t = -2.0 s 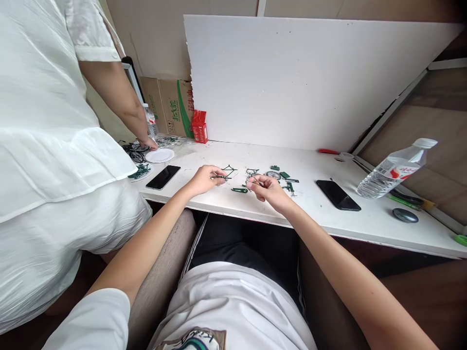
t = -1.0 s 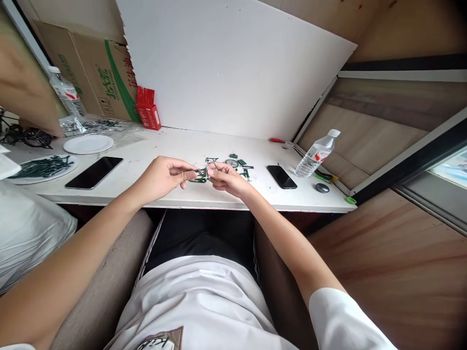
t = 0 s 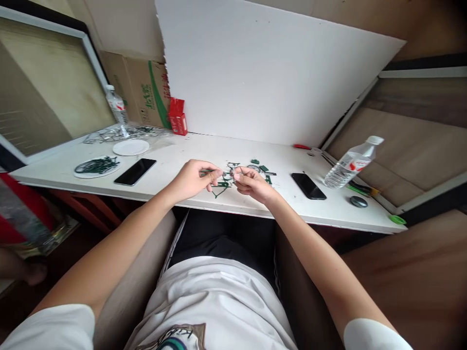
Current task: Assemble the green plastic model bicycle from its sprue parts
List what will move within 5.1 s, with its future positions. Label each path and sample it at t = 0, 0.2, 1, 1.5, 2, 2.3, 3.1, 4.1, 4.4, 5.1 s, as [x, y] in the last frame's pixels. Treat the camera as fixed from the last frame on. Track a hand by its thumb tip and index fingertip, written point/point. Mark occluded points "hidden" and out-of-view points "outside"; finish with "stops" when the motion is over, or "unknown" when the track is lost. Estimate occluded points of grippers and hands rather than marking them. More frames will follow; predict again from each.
green model bicycle frame: [217, 185] [217, 185] [221, 194] [223, 198] [225, 200] [229, 199] [211, 153] [207, 168] stops
left hand: [227, 172]/[223, 178] [227, 172]/[223, 178] [230, 177]/[221, 188] [233, 181]/[221, 194] [233, 184]/[223, 196] [232, 181]/[221, 194] [214, 153]/[215, 150] [215, 173]/[212, 166] [215, 173]/[212, 166] [212, 167]/[213, 165]
right hand: [235, 176]/[236, 178] [234, 176]/[236, 178] [235, 180]/[237, 181] [236, 182]/[243, 187] [236, 182]/[242, 189] [234, 178]/[238, 185] [248, 170]/[245, 174] [260, 174]/[256, 161] [237, 179]/[232, 175] [266, 177]/[263, 176]

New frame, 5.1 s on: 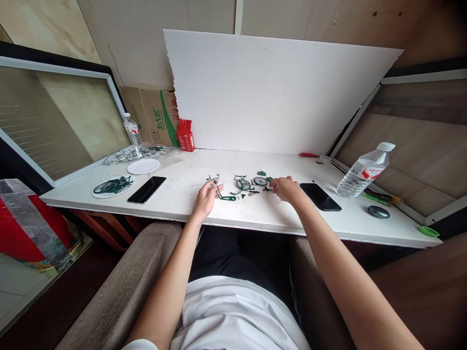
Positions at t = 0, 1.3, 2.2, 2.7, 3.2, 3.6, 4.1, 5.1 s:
left hand: [218, 183]/[219, 181] [211, 178]/[220, 180] [209, 180]/[218, 175] [213, 182]/[220, 178] [221, 186]/[226, 181] [223, 189]/[225, 180] [219, 184]/[227, 181] [229, 195]/[229, 181]
right hand: [272, 189]/[269, 188] [230, 193]/[235, 193] [228, 192]/[227, 192] [227, 193]/[227, 193] [227, 194]/[229, 193] [225, 194]/[229, 193] [226, 194]/[228, 193] [227, 195]/[223, 189]

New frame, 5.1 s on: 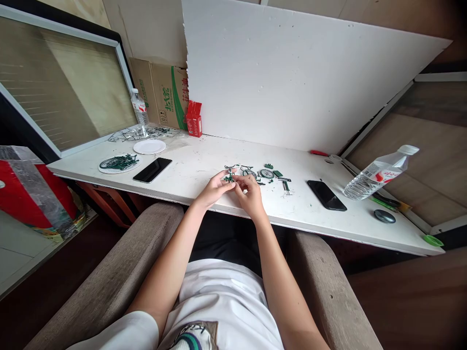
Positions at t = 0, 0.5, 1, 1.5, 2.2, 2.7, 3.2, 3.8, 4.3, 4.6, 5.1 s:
left hand: [237, 183]/[238, 169] [229, 184]/[237, 167] [234, 177]/[235, 170] [236, 181]/[237, 169] [233, 176]/[234, 169] [232, 176]/[232, 169] [232, 175]/[234, 170] [237, 181]/[234, 164] [231, 172]/[221, 162] [234, 177]/[234, 180] [237, 180]/[235, 181]
right hand: [235, 183]/[231, 177] [239, 180]/[235, 175] [238, 180]/[233, 177] [241, 179]/[236, 175] [240, 180]/[235, 176] [240, 179]/[236, 176] [235, 182]/[236, 177] [238, 182]/[238, 178] [242, 181]/[244, 177] [240, 182]/[241, 178] [239, 182]/[238, 178]

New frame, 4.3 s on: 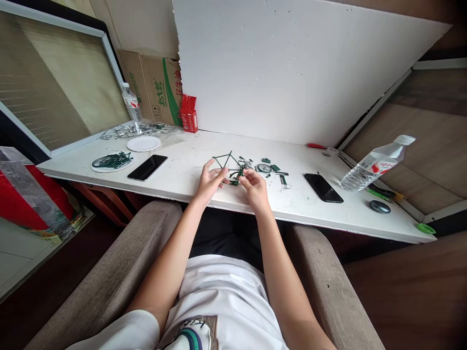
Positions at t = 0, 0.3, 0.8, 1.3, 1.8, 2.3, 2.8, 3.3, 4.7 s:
green model bicycle frame: [229, 166] [224, 168] [220, 170] stops
left hand: [227, 167]/[217, 157] [230, 172]/[231, 175] [233, 175]/[232, 176] [233, 175]/[232, 174] [233, 176]/[232, 174] [232, 176]/[232, 175] [232, 175]/[230, 173] [234, 177]/[232, 174] [234, 178]/[232, 175]
right hand: [238, 176]/[241, 172] [237, 178]/[238, 173] [235, 177]/[235, 173] [235, 177]/[233, 172] [238, 175]/[237, 173] [236, 175]/[236, 175] [259, 178]/[258, 172] [278, 184]/[271, 183] [269, 181]/[268, 182]

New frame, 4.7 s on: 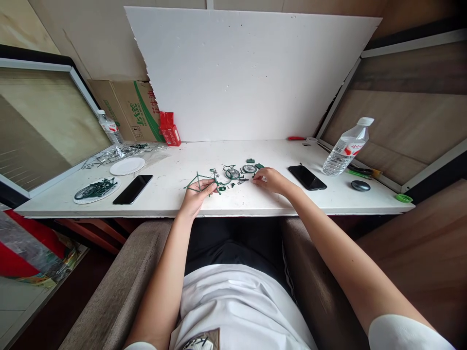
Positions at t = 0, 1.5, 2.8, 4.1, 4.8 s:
green model bicycle frame: [201, 183] [215, 191] [213, 193] [218, 193] [226, 193]
left hand: [217, 185]/[216, 182] [224, 190]/[225, 191] [225, 194]/[225, 197] [211, 186]/[222, 188] [222, 191]/[224, 195]
right hand: [255, 181]/[253, 182] [232, 181]/[229, 186] [234, 184]/[227, 195] [235, 187]/[227, 188] [242, 175]/[238, 177]

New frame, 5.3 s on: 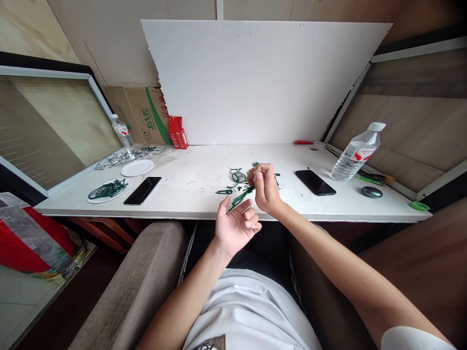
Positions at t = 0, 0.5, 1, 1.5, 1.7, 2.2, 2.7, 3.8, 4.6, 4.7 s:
green model bicycle frame: [242, 197] [260, 173] [248, 181] [243, 186] [244, 193] [235, 182] [234, 188] [236, 192] stops
left hand: [233, 195]/[251, 202] [259, 157]/[254, 166] [256, 189]/[248, 171] [256, 191]/[254, 179] [253, 186]/[251, 178] [243, 178]/[241, 173] stops
right hand: [258, 174]/[256, 178] [280, 156]/[276, 161] [266, 162]/[263, 166] [259, 167]/[258, 171] [255, 168]/[253, 172] [246, 173]/[243, 175] [244, 174]/[243, 176] stops

